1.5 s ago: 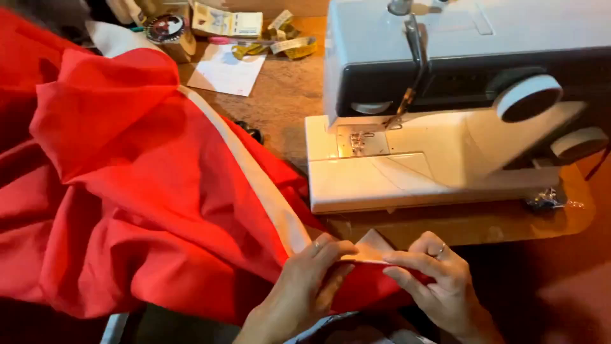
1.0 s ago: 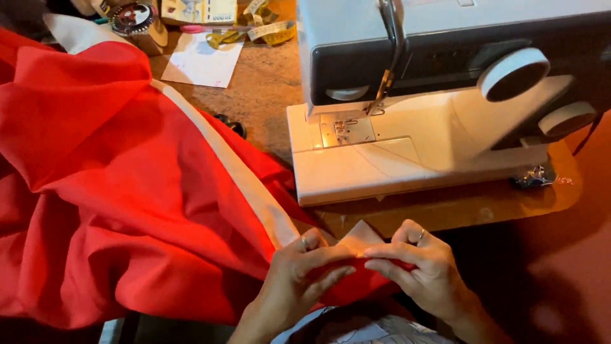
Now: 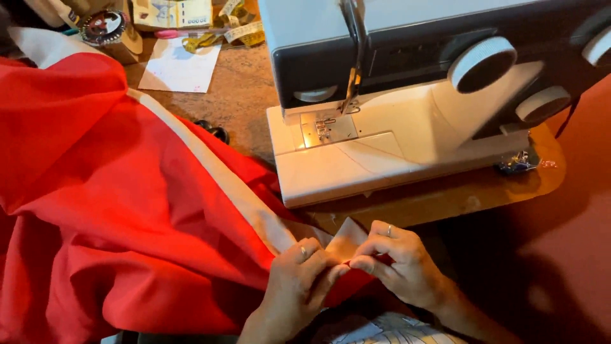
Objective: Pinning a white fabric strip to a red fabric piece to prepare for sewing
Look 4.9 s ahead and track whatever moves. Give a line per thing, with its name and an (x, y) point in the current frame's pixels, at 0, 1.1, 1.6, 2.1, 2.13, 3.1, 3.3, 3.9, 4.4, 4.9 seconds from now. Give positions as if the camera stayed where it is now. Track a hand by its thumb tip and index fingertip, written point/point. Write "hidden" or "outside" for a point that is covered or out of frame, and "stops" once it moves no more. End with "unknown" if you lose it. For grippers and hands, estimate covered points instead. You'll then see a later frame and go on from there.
red fabric piece: (110, 215) (118, 212) (129, 209) (184, 170) (186, 169) (180, 163) (178, 163) (179, 165) (151, 185) (111, 203)
white fabric strip: (212, 169) (215, 169) (218, 168) (226, 163) (227, 163) (216, 160) (214, 160) (216, 159) (218, 159) (218, 167)
left hand: (345, 266)/(338, 267) (334, 270)/(335, 267) (343, 286)/(339, 280) (326, 268)/(326, 272) (327, 267)/(327, 271) (327, 257)/(318, 269) (326, 257)/(319, 270) (326, 259)/(323, 267) (333, 251)/(329, 265) (329, 252)/(324, 267)
right hand: (355, 262)/(358, 262) (351, 273)/(351, 259) (353, 268)/(356, 267) (366, 259)/(373, 260) (367, 258)/(374, 260) (514, 149)/(521, 159) (517, 150)/(514, 155) (531, 140)/(530, 143) (535, 185)/(537, 164) (406, 249)/(396, 250)

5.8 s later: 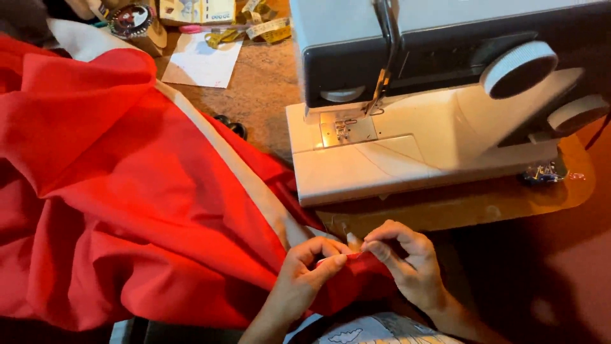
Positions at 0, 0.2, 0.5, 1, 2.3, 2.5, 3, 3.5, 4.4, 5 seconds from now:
straight sewing pin: (359, 249) (361, 253) (363, 252) (358, 255) (353, 262) (350, 265) (353, 263) (351, 266) hidden hidden
left hand: (343, 255)/(334, 270) (341, 251)/(330, 267) (341, 252)/(332, 265) (339, 251)/(332, 264) (337, 259)/(325, 270) (338, 260)/(327, 273) (340, 261)/(331, 271) (337, 263)/(333, 270) (334, 276)/(335, 272) (322, 267)/(331, 260)
right hand: (371, 245)/(368, 246) (372, 244)/(366, 246) (373, 245)/(370, 248) (364, 261)/(366, 258) (366, 259)/(367, 264) (360, 265)/(365, 265) (358, 263)/(368, 266) (359, 268)/(365, 269) (376, 264)/(369, 265) (342, 272)/(340, 254)

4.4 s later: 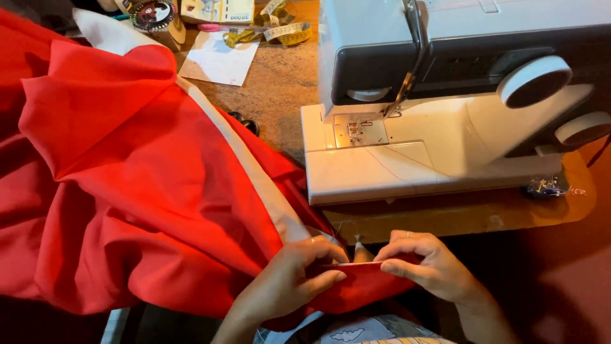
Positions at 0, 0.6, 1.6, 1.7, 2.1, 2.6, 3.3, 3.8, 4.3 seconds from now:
left hand: (343, 273)/(344, 270) (331, 264)/(340, 257) (339, 266)/(342, 265) (339, 264)/(339, 266) (325, 257)/(329, 250) (341, 255)/(346, 256) (350, 273)/(357, 262) (352, 271)/(351, 271) (355, 281)/(354, 280)
right hand: (382, 265)/(375, 266) (349, 270)/(348, 253) (348, 273)/(349, 258) (347, 277)/(349, 261) (361, 268)/(361, 266) (381, 265)/(379, 267) (376, 275)/(376, 271) (365, 283)/(362, 266) (367, 274)/(363, 271)

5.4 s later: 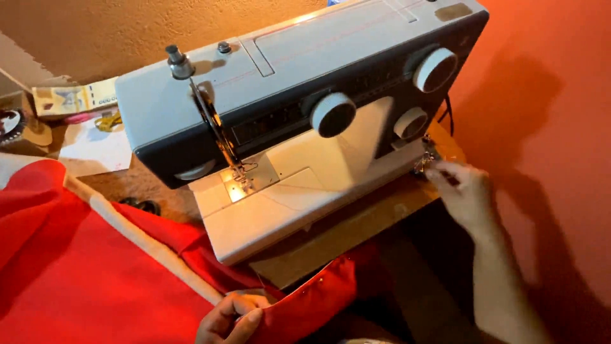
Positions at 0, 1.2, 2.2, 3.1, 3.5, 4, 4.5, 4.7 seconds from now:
red fabric piece: (91, 272) (90, 274) (4, 341) stops
white fabric strip: (141, 239) (142, 239) (127, 257) stops
left hand: (257, 311)/(252, 325) (254, 311)/(250, 326) (250, 316)/(241, 333) (249, 321)/(247, 331) (252, 320)/(246, 331) (252, 321)/(248, 328) (247, 323)/(245, 334) (253, 328)/(250, 336)
right hand: (429, 172)/(428, 165) (435, 152)/(423, 140) (292, 315)/(297, 316) (287, 313)/(299, 318) (287, 314)/(296, 322) (281, 321)/(297, 328) (283, 314)/(295, 318) (276, 319)/(280, 319)

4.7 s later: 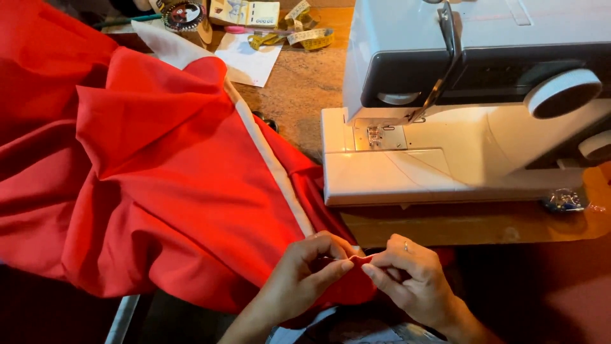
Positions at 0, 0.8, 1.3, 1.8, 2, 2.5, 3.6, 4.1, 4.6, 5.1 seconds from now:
white fabric strip: (270, 159) (271, 159) (272, 163) (272, 162) (272, 162) (271, 160) (269, 173) stops
straight sewing pin: (364, 265) (364, 270) (372, 277) (372, 285) hidden hidden hidden hidden hidden hidden
left hand: (351, 263)/(345, 268) (347, 263)/(342, 265) (352, 276)/(349, 278) (356, 279)/(351, 282) (364, 283)/(362, 286) (290, 214)/(307, 204) (261, 234)/(264, 220) (360, 247)/(362, 222) (355, 247)/(358, 233) (356, 246)/(354, 243)
right hand: (367, 267)/(369, 269) (368, 271)/(371, 276) (382, 274)/(375, 271) (376, 285)/(376, 284) (377, 288)/(378, 284) (377, 278)/(380, 271) (412, 246)/(407, 229) (392, 259)/(393, 234) (394, 254)/(394, 233) (388, 250)/(391, 241)

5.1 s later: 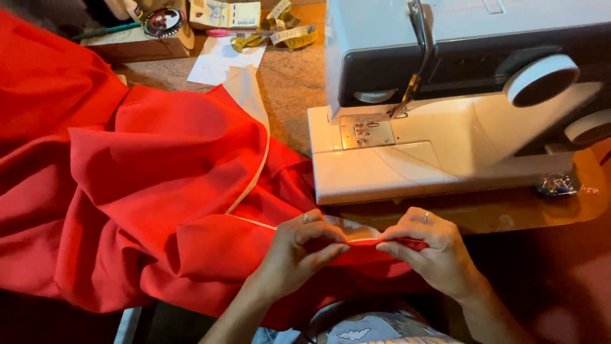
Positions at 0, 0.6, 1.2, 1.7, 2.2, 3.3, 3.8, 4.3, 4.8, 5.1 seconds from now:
red fabric piece: (158, 191) (158, 193) (157, 192) (157, 193) (158, 194) (229, 153) (231, 152) (204, 172) (175, 185) (164, 191)
white fabric strip: (254, 181) (254, 182) (253, 181) (254, 182) (254, 186) (264, 185) (264, 180) (267, 181) (261, 184) (257, 182)
left hand: (346, 246)/(344, 244) (349, 249)/(345, 245) (349, 249)/(343, 246) (350, 252)/(348, 260) (344, 258)/(346, 247) (333, 252)/(329, 255) (330, 243)/(323, 254) (337, 240)/(331, 252) (333, 244)/(327, 257) (331, 246)/(326, 254)
right hand: (379, 249)/(382, 239) (363, 251)/(366, 239) (368, 251)/(369, 250) (363, 260)/(363, 249) (366, 258)/(366, 248) (367, 258)/(372, 249) (577, 179)/(572, 177) (551, 179)/(554, 179) outside (406, 261)/(401, 254)

